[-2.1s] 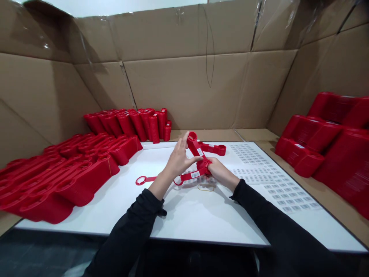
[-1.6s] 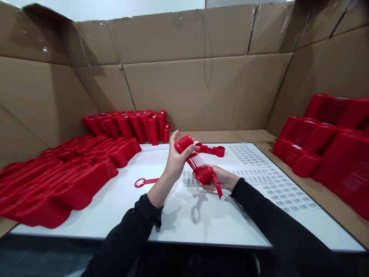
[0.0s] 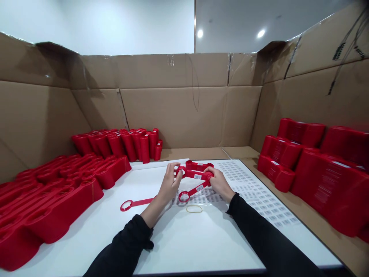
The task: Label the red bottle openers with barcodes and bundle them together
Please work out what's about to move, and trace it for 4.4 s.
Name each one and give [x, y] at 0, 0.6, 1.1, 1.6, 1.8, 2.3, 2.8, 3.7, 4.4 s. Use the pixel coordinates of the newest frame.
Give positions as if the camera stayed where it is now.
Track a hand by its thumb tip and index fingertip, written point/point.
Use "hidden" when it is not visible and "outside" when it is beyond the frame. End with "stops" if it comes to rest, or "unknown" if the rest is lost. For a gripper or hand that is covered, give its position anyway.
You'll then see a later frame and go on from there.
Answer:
bunch of red bottle openers: [199, 177] [204, 171] [240, 168] [222, 179] [215, 184] [204, 196] [209, 188] [207, 195] [207, 196]
strip of barcode labels: [208, 198] [208, 198] [210, 195] [202, 187] [177, 179] [167, 189] [174, 186] [165, 187] [172, 190]
single red bottle opener: [143, 202] [143, 202] [143, 202] [143, 202] [113, 205] [110, 203] [113, 202] stops
left hand: [181, 170]/[181, 167] [191, 182]/[195, 186] [188, 196]/[189, 175] [187, 190]/[188, 173] [202, 177]/[201, 162] [198, 181]/[196, 173] [189, 176]/[185, 168] [198, 175]/[197, 175] [196, 179]/[194, 180]
right hand: [211, 180]/[204, 176] [214, 175]/[208, 170] [247, 171]/[243, 169] unknown

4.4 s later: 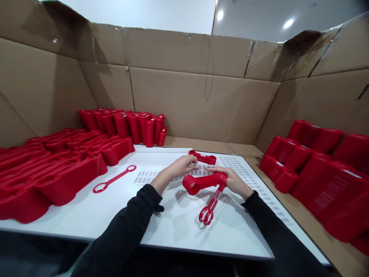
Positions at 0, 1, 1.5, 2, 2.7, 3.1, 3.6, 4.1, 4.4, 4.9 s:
bunch of red bottle openers: [208, 185] [214, 184] [218, 183] [219, 182] [235, 173] [237, 172] [239, 173] [234, 177] [235, 176] [238, 176]
strip of barcode labels: [176, 174] [185, 171] [192, 170] [193, 167] [198, 167] [198, 171] [198, 166] [196, 174] [196, 171] [202, 167]
left hand: [198, 167]/[196, 168] [194, 167]/[189, 165] [192, 169]/[189, 168] [191, 163]/[187, 165] [186, 169]/[185, 162] [182, 179]/[187, 167] [182, 166]/[181, 165] [191, 173]/[189, 169] [193, 169]/[191, 170] [183, 170]/[183, 167]
right hand: [216, 178]/[205, 171] [221, 177]/[209, 169] [225, 176]/[214, 169] [225, 175]/[215, 167] [239, 170]/[229, 162] [242, 169]/[233, 162] [241, 169]/[233, 163] [239, 172]/[230, 165] [240, 172]/[230, 164] [242, 172]/[233, 163]

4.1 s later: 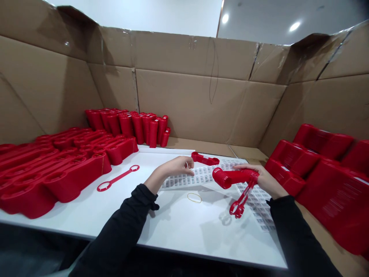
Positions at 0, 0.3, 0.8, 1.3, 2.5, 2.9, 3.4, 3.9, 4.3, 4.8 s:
bunch of red bottle openers: [238, 180] [239, 180] [241, 180] [246, 178] hidden [206, 196] [207, 197] [217, 172] [216, 170] [214, 169]
strip of barcode labels: [199, 176] [199, 173] [205, 170] [207, 166] hidden [169, 172] [173, 167] stops
small barcode sticker: hidden hidden hidden hidden hidden hidden hidden [194, 153] [214, 167] [214, 168]
left hand: [194, 175]/[192, 170] [196, 171]/[193, 171] [185, 171]/[186, 168] [181, 164]/[179, 164] [177, 155]/[173, 146] [202, 178]/[209, 174] [205, 180]/[207, 183] [194, 153]/[192, 155] [213, 166]/[211, 170] [212, 165]/[212, 168]
right hand: [243, 176]/[233, 168] [244, 175]/[234, 167] [246, 175]/[236, 167] [252, 175]/[242, 166] unknown

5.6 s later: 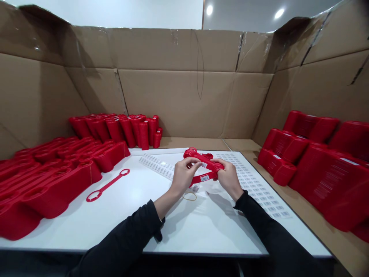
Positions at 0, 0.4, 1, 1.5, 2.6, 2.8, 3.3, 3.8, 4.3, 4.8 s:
small barcode sticker: [204, 165] [205, 165] [206, 165] [205, 165] [202, 165] [203, 165] [206, 166] [211, 162] hidden hidden
left hand: [202, 162]/[202, 165] [203, 163]/[203, 167] [202, 163]/[203, 166] [202, 162]/[203, 166] [197, 160]/[195, 152] [203, 164]/[195, 153] [188, 156]/[186, 153] [190, 160]/[192, 160] [204, 178]/[206, 184] [192, 180]/[197, 176]
right hand: [218, 172]/[208, 163] [219, 172]/[208, 163] [219, 173]/[209, 163] [219, 174]/[208, 164] [215, 174]/[205, 165] [214, 175]/[205, 167] [222, 176]/[210, 163] [227, 171]/[216, 157] [229, 169]/[218, 155] [221, 171]/[209, 162]

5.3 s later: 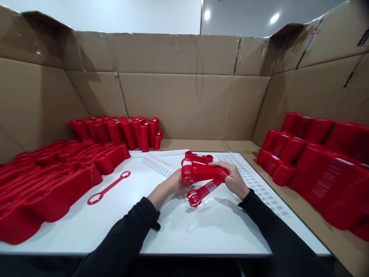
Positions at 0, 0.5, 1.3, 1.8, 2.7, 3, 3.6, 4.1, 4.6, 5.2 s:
bunch of red bottle openers: [205, 176] [212, 164] [209, 165] [211, 162] [196, 175] [200, 176] [200, 180] [200, 179] stops
small barcode sticker: hidden [184, 156] [208, 168] [201, 161] [187, 143] [200, 165] [200, 169] stops
left hand: [194, 185]/[196, 183] [186, 157]/[185, 160] [207, 168]/[208, 170] [200, 161]/[203, 162] [186, 143]/[187, 147] [199, 161]/[197, 167] [199, 164]/[198, 170] [200, 165]/[199, 171] [198, 165]/[199, 170] [201, 167]/[198, 167]
right hand: [224, 177]/[209, 167] [227, 171]/[216, 160] [224, 173]/[214, 163] [225, 171]/[216, 160] [202, 177]/[195, 176] [209, 177]/[202, 175] [210, 180]/[203, 180] stops

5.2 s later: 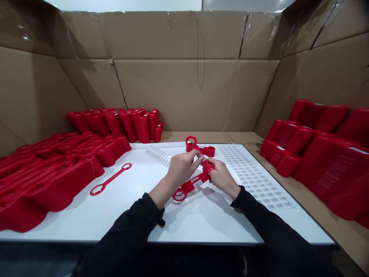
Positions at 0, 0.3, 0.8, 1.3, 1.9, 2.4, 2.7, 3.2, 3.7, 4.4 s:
bunch of red bottle openers: [201, 168] [199, 172] [207, 157] [218, 159] [211, 161] [199, 159] [197, 161] [198, 163] [193, 166] [197, 160]
strip of barcode labels: [165, 159] [165, 159] [165, 159] [165, 159] [165, 159] [165, 159] [159, 157] [160, 159] [156, 159] [156, 159]
small barcode sticker: [203, 161] [199, 161] [210, 149] [221, 160] [214, 157] [201, 153] [197, 157] [199, 156] [193, 161] [195, 162]
small barcode sticker: hidden hidden hidden hidden hidden hidden hidden hidden [175, 138] [188, 143]
left hand: [202, 157]/[199, 158] [196, 154]/[193, 143] [193, 154]/[190, 139] [171, 161]/[173, 149] [179, 161]/[184, 152] [192, 172]/[195, 172] [189, 170]/[190, 170] [188, 164]/[188, 164] [178, 146]/[174, 139] [180, 159]/[187, 146]
right hand: [210, 170]/[205, 171] [208, 172]/[204, 173] [214, 160]/[207, 156] [215, 164]/[216, 161] [212, 162]/[208, 159] [203, 164]/[195, 160] [203, 168]/[194, 163] [206, 168]/[198, 165] [203, 171]/[192, 164] [208, 168]/[199, 159]

